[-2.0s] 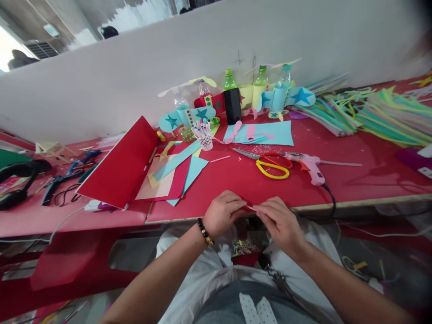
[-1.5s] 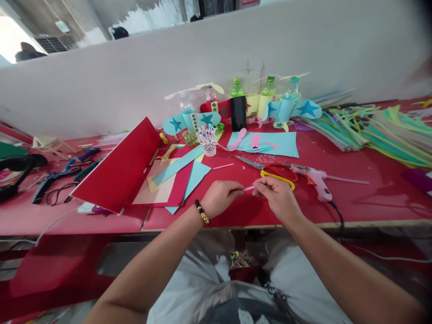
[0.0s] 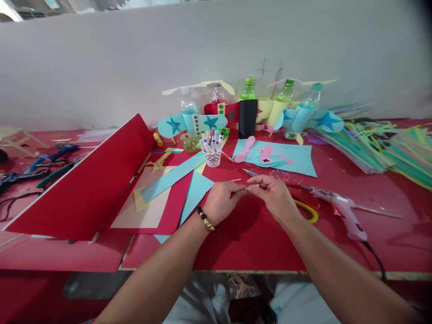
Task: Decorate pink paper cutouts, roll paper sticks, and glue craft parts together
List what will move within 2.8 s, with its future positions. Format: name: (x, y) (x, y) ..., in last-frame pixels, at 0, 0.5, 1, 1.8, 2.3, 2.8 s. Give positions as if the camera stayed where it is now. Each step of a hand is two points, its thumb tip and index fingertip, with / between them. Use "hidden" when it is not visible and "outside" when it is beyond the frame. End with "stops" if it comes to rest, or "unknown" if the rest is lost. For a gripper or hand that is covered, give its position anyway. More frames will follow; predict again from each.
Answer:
left hand: (248, 191)/(249, 195) (246, 190)/(248, 194) (244, 188)/(247, 184) (243, 181)/(241, 182) (244, 184)/(241, 185) (247, 187)/(247, 184)
right hand: (249, 187)/(248, 185) (250, 187)/(248, 186) (253, 184)/(251, 182) (251, 189)/(250, 183) (314, 204)/(317, 194) (353, 224)/(354, 217)

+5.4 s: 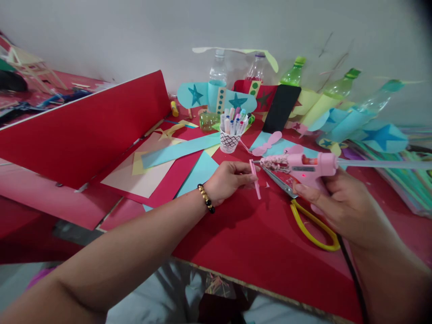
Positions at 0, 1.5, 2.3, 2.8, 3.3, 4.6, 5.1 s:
rolled pink paper stick: (256, 179) (250, 170) (245, 163) (245, 161) (244, 158) (254, 172) (255, 173)
pink hot glue gun: hidden (309, 173) (308, 167) (315, 169) (322, 170) (384, 225) (381, 226)
left hand: (261, 177)/(261, 178) (254, 169)/(257, 165) (247, 159)/(241, 160) (248, 159)/(238, 159) (246, 157)/(236, 158) (256, 169)/(244, 167) (259, 170)/(246, 169)

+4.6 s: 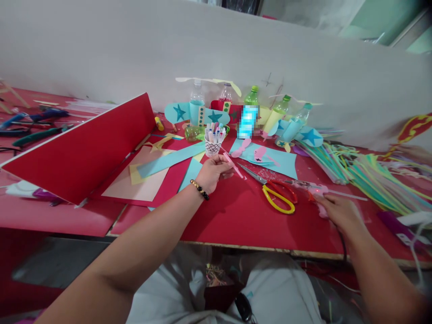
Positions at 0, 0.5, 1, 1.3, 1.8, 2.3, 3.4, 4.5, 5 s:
left hand: (235, 164)/(227, 164) (237, 164)/(228, 165) (237, 162)/(230, 165) (237, 164)/(232, 165) (238, 164)/(232, 165) (239, 165)/(232, 165) (242, 168)/(234, 167) (243, 170)/(235, 167) (244, 171)/(237, 168)
right hand: (312, 196)/(316, 201) (282, 181)/(283, 178) (239, 183)/(244, 171) (240, 183)/(245, 170) (242, 181)/(245, 172) (242, 179)/(245, 173) (245, 176)/(245, 175) (247, 176)/(247, 176) (247, 176)/(248, 176)

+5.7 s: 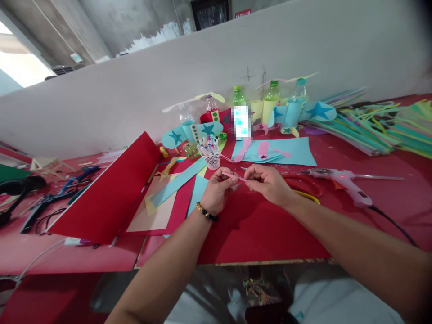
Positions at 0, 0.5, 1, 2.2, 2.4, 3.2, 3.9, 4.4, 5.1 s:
left hand: (238, 178)/(231, 175) (235, 174)/(230, 175) (234, 175)/(233, 173) (233, 173)/(236, 173) (230, 171)/(233, 170) (232, 169)/(240, 178) (237, 182)/(239, 179) (230, 173)/(233, 180) (237, 183)/(240, 175)

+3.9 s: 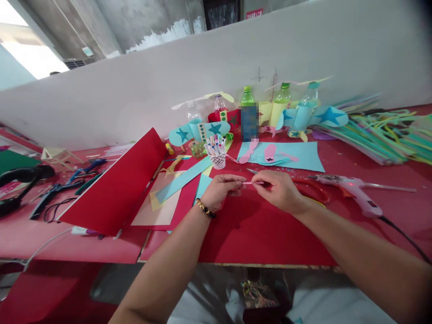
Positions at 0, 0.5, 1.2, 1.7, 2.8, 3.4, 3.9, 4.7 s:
left hand: (244, 183)/(246, 180) (237, 174)/(240, 181) (244, 185)/(247, 176) (247, 184)/(251, 183) (247, 183)/(247, 189) (250, 187)/(249, 189) (239, 172)/(244, 179) (248, 185)/(247, 190)

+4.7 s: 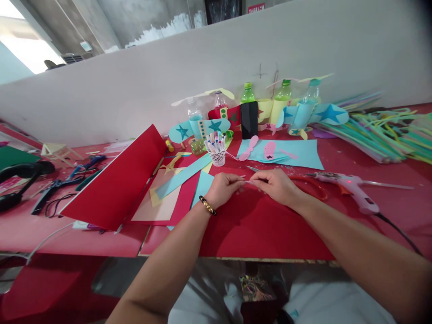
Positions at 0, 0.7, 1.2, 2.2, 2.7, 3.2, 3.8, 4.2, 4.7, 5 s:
left hand: (247, 182)/(247, 187) (240, 172)/(240, 178) (243, 176)/(241, 181) (244, 183)/(245, 182) (243, 177)/(242, 190) (237, 174)/(235, 178) (235, 177)/(233, 183) (241, 189)/(243, 185) (238, 188)/(240, 188) (239, 186)/(238, 187)
right hand: (252, 182)/(251, 186) (252, 179)/(251, 187) (249, 183)/(251, 190) (251, 184)/(256, 192) (256, 177)/(253, 171) (256, 181)/(254, 185) (260, 178)/(256, 182) (257, 182)/(250, 185) (256, 183)/(250, 186) (257, 182)/(254, 186)

